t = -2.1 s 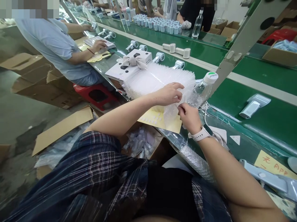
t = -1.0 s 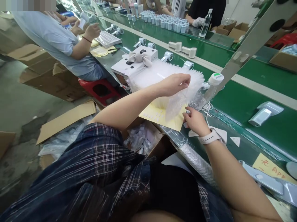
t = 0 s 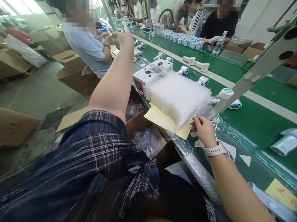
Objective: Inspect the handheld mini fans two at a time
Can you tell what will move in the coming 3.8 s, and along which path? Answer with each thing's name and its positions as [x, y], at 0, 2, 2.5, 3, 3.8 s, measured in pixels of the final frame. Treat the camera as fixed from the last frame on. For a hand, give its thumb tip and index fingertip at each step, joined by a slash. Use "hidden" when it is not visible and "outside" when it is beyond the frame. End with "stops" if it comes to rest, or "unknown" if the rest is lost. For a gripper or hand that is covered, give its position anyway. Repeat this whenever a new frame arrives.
light blue mini fan: [274, 207] outside outside outside [270, 195]
right hand: [194, 117]/[192, 121] outside outside/[283, 213] outside [264, 213]/[262, 192]

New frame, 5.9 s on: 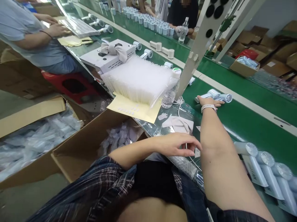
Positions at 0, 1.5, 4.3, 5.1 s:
light blue mini fan: [223, 98] [230, 112] [249, 163] [232, 153]
light blue mini fan: [210, 95] [223, 113] [209, 134] [219, 142]
left hand: [194, 156]/[198, 152] [190, 155]/[197, 143] [217, 145]/[211, 143] [220, 165]/[214, 147]
right hand: [198, 97]/[209, 101] [229, 116]/[228, 119] [222, 162]/[229, 151] [225, 162]/[223, 154]

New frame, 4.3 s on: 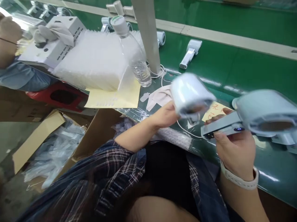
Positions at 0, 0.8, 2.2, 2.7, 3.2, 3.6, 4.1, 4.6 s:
light blue mini fan: [253, 117] [234, 112] [212, 111] [150, 98] [152, 113] [157, 119] [154, 111] [237, 126]
light blue mini fan: [191, 99] [205, 104] [187, 99] [140, 100] [147, 106] [149, 115] [139, 112] [210, 109]
white wiping cloth: [159, 97] [159, 97] [159, 97] [168, 89] [163, 99] [160, 110] [157, 94] [157, 94]
left hand: [192, 109]/[197, 108] [206, 131]/[202, 113] [187, 113]/[187, 105] [127, 96]/[148, 106] [132, 97]/[155, 117] [146, 101]/[157, 120] [119, 103]/[151, 121] [204, 115]/[219, 113]
right hand: [211, 126]/[221, 112] [216, 125]/[215, 117] [203, 118]/[201, 114] [163, 93]/[161, 95] [149, 92]/[139, 82] [136, 100]/[139, 101] [165, 73]/[167, 71] [213, 135]/[221, 118]

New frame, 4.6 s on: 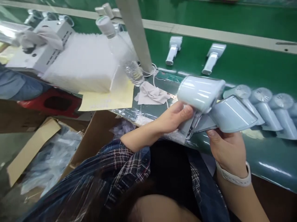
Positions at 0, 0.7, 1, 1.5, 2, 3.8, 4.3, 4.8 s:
light blue mini fan: [225, 117] [257, 129] [250, 121] [245, 122] [253, 147] [242, 105] [236, 93] [235, 98]
light blue mini fan: [197, 102] [231, 111] [215, 102] [217, 105] [209, 128] [220, 102] [219, 91] [219, 95]
light blue mini fan: [214, 58] [214, 58] [214, 58] [214, 58] [214, 58] [214, 58] [214, 58] [266, 53]
light blue mini fan: [174, 49] [174, 49] [174, 49] [174, 49] [174, 49] [174, 49] [174, 49] [226, 34]
left hand: [190, 107]/[207, 106] [228, 121]/[224, 104] [212, 101]/[211, 98] [209, 114]/[202, 103] [209, 130]/[213, 112] [203, 131]/[205, 74] [211, 77]/[214, 59] [208, 67]/[204, 55]
right hand: [204, 128]/[211, 111] [252, 126]/[223, 116] [248, 119]/[225, 121] [242, 121]/[235, 111] [212, 138]/[239, 120] [218, 116]/[247, 82] [213, 101]/[230, 88] [250, 52]/[250, 56]

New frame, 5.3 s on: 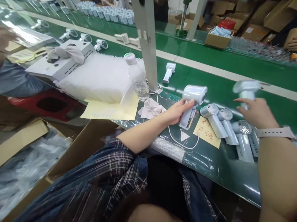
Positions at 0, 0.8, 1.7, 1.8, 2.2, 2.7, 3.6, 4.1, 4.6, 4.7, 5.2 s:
light blue mini fan: [247, 93] [190, 103] [184, 97] [186, 99] [189, 99] [234, 126] [227, 125] [222, 129] [227, 131] [229, 132] [232, 134]
light blue mini fan: [192, 104] [176, 104] [167, 98] [170, 98] [175, 100] [199, 101] [208, 111] [205, 112] [209, 116] [209, 117] [208, 114]
white charging cable: [179, 144] [168, 147] [173, 145] [173, 143] [173, 144] [183, 139] stops
left hand: [198, 98]/[195, 104] [178, 89]/[198, 107] [161, 85]/[185, 104] [162, 88]/[186, 105] [164, 93]/[187, 107] [197, 104]/[200, 107] [207, 130]/[204, 117] [205, 121]/[200, 114] [209, 126]/[205, 117] [209, 125]/[205, 117] [204, 126]/[202, 113]
right hand: [235, 102]/[237, 103] [181, 138]/[183, 137] [184, 134]/[182, 140] [188, 132]/[186, 137] [191, 133]/[186, 139] [213, 133]/[218, 123] [212, 135]/[210, 129] [214, 136]/[210, 131] [215, 137]/[212, 132] [217, 138]/[213, 133] [222, 139]/[217, 133]

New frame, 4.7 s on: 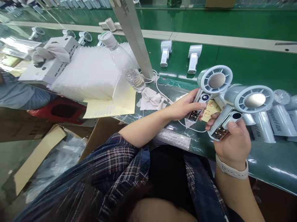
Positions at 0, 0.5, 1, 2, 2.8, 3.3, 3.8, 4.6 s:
light blue mini fan: [241, 109] [245, 111] [242, 111] [247, 112] [260, 106] [254, 110] [249, 130] [244, 117]
light blue mini fan: [210, 89] [206, 85] [208, 87] [221, 98] [212, 96] [221, 100] [210, 118] [208, 117]
left hand: [214, 106]/[210, 97] [208, 108]/[206, 94] [209, 111]/[205, 93] [207, 107]/[207, 99] [208, 108]/[215, 96] [208, 116]/[215, 101] [209, 115]/[218, 107] [206, 125]/[214, 115]
right hand: [226, 119]/[221, 114] [233, 119]/[226, 114] [232, 121]/[224, 115] [249, 117]/[232, 116] [267, 113]/[244, 107] [247, 115]/[244, 106] [215, 129]/[243, 114] [211, 127]/[241, 108]

